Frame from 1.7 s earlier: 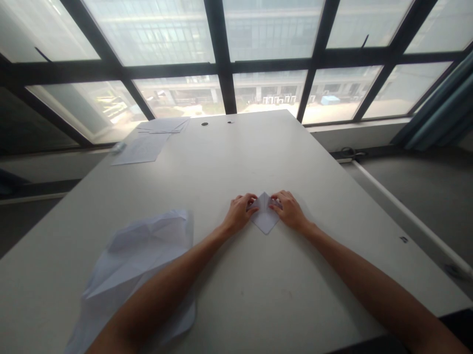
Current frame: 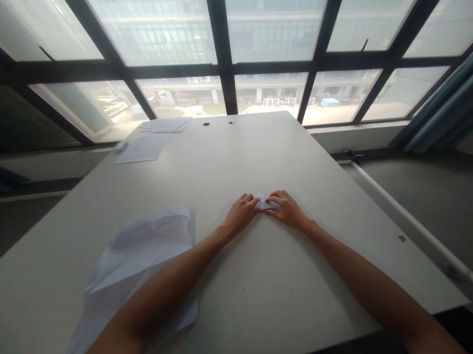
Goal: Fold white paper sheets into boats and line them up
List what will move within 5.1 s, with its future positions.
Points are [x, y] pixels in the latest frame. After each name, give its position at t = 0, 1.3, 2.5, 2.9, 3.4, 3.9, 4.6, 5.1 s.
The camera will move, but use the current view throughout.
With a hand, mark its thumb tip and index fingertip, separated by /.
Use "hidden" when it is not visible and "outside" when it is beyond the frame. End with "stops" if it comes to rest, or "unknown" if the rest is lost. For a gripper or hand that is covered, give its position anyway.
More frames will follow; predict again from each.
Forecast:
white paper boat: [264, 203] [264, 201] [261, 197] [262, 201] [264, 205] [267, 216] [261, 197] [267, 193]
left hand: [262, 211]/[260, 204] [267, 209]/[262, 192] [265, 203]/[262, 202] [268, 207]/[265, 203] [270, 213]/[265, 210] [271, 216]/[263, 220] [265, 204]/[262, 202] [257, 194]/[262, 199]
right hand: [266, 211]/[265, 202] [269, 203]/[273, 186] [263, 209]/[267, 215] [271, 199]/[273, 212] [269, 201]/[272, 209] [268, 203]/[274, 210] [264, 210]/[269, 218] [267, 206]/[271, 214]

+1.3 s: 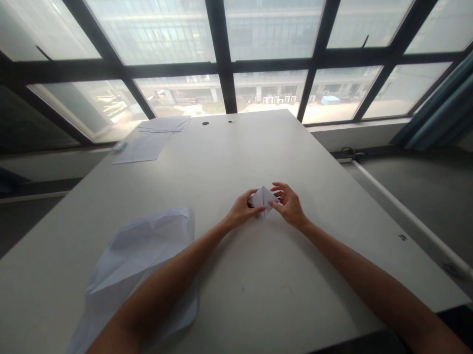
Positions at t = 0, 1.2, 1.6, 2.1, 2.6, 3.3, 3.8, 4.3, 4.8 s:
white paper boat: [264, 201] [261, 196] [261, 200] [263, 205] [266, 215] [260, 196] [267, 192] [262, 200] [263, 206]
left hand: [266, 208]/[262, 191] [264, 202]/[261, 201] [268, 206]/[265, 202] [269, 213]/[265, 209] [271, 215]/[263, 220] [265, 203]/[262, 202] [257, 194]/[262, 198] [262, 200]/[262, 204] [266, 205]/[263, 209]
right hand: [269, 202]/[272, 185] [263, 208]/[267, 214] [271, 199]/[273, 211] [269, 201]/[272, 208] [268, 202]/[274, 210] [264, 209]/[269, 218] [267, 205]/[271, 213] [264, 212]/[268, 219] [267, 203]/[273, 212]

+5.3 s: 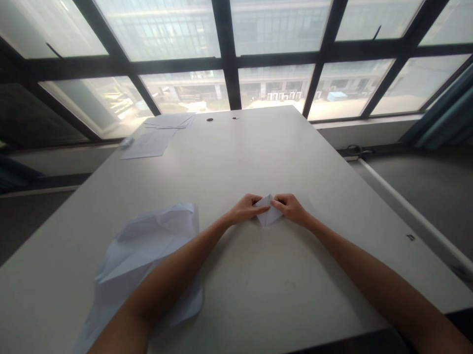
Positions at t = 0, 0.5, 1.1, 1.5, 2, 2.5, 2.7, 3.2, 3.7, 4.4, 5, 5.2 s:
white paper boat: [268, 209] [267, 206] [265, 185] [257, 187] [267, 208] [270, 210] [270, 208] [272, 208] [271, 204] [269, 202] [267, 196] [268, 195]
left hand: [271, 207]/[264, 213] [265, 194]/[263, 205] [241, 179]/[246, 175] [257, 194]/[258, 185] [268, 204]/[270, 194] [273, 206]/[272, 198] [270, 203]/[269, 202] [265, 205]/[271, 201] [265, 202]/[269, 199] [262, 202]/[266, 199] [263, 198]/[265, 195] [263, 197]/[266, 195]
right hand: [270, 202]/[281, 209] [274, 197]/[280, 208] [287, 188]/[285, 190] [272, 203]/[274, 202] [270, 202]/[276, 202] [273, 205]/[276, 202] [275, 202]/[280, 201] [277, 201]/[280, 197] [278, 199]/[275, 189] [276, 199]/[272, 189] [271, 199]/[276, 203] [272, 197]/[274, 202]

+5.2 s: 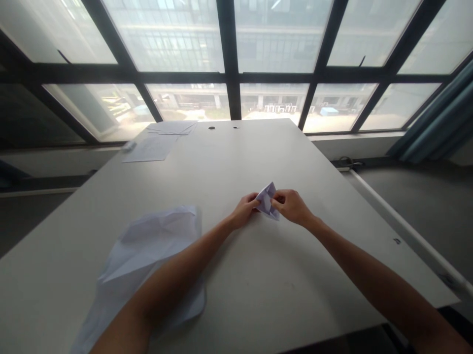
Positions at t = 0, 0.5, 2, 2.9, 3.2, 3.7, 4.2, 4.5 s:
white paper boat: [268, 200] [267, 176] [261, 160] stops
creased white paper sheet: [149, 267] [149, 267] [149, 267] [159, 281] [174, 256] [274, 238] [271, 233] [271, 222]
left hand: [264, 202]/[266, 199] [242, 186]/[247, 187] [244, 188]/[245, 185] [180, 188]/[184, 185] [145, 176]/[150, 170] [269, 219]/[266, 201] [262, 214]/[258, 197] [265, 220]/[261, 200]
right hand: [272, 201]/[274, 206] [269, 173]/[270, 175] [259, 141]/[259, 143] [195, 233]/[196, 222] [214, 214]/[214, 216] [287, 202]/[285, 197] [269, 199]/[269, 187] [271, 192]/[272, 180]

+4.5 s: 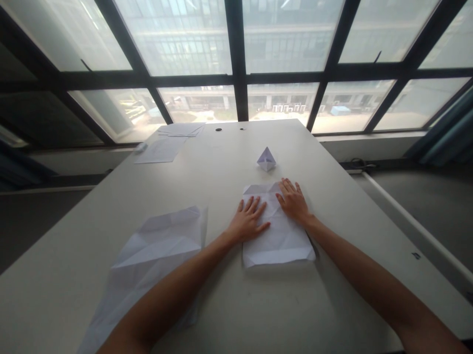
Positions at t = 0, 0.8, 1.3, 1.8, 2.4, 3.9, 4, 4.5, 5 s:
creased white paper sheet: [276, 228] [273, 217] [272, 206] [274, 212] [268, 214] [275, 215] stops
left hand: [270, 225]/[267, 204] [266, 219]/[264, 206] [250, 196]/[250, 202] [262, 211]/[266, 199] [265, 218]/[269, 203] [267, 220]/[262, 201] [264, 217]/[260, 200] [269, 221]/[270, 205] [269, 221]/[266, 203]
right hand: [277, 195]/[278, 183] [284, 215]/[281, 209] [294, 200]/[296, 189] [294, 207]/[292, 196] [265, 211]/[262, 198] [286, 210]/[285, 196] [287, 209]/[286, 196] [279, 212]/[274, 200] [280, 212]/[280, 198]

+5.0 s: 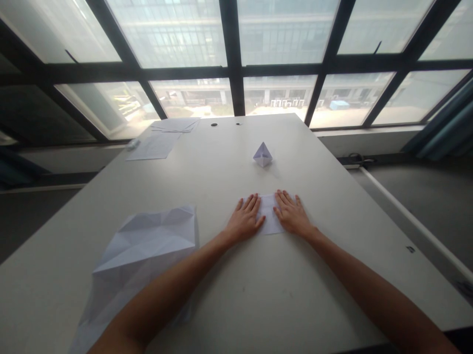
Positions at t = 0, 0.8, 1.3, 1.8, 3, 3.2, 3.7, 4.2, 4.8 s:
creased white paper sheet: [269, 213] [271, 212] [275, 207] [256, 212] [264, 216] [265, 215] [261, 216] stops
left hand: [265, 217]/[262, 199] [265, 217]/[262, 199] [263, 216]/[261, 200] [239, 198]/[240, 184] [262, 216]/[262, 200] [262, 216]/[263, 200] [260, 210]/[254, 194] [255, 207]/[256, 187] [255, 199]/[247, 187]
right hand: [276, 208]/[276, 194] [288, 199]/[292, 187] [302, 184]/[292, 183] [267, 219]/[261, 207] [269, 227]/[263, 205] [272, 217]/[266, 200] [269, 219]/[263, 206] [268, 219]/[263, 208] [270, 208]/[265, 205]

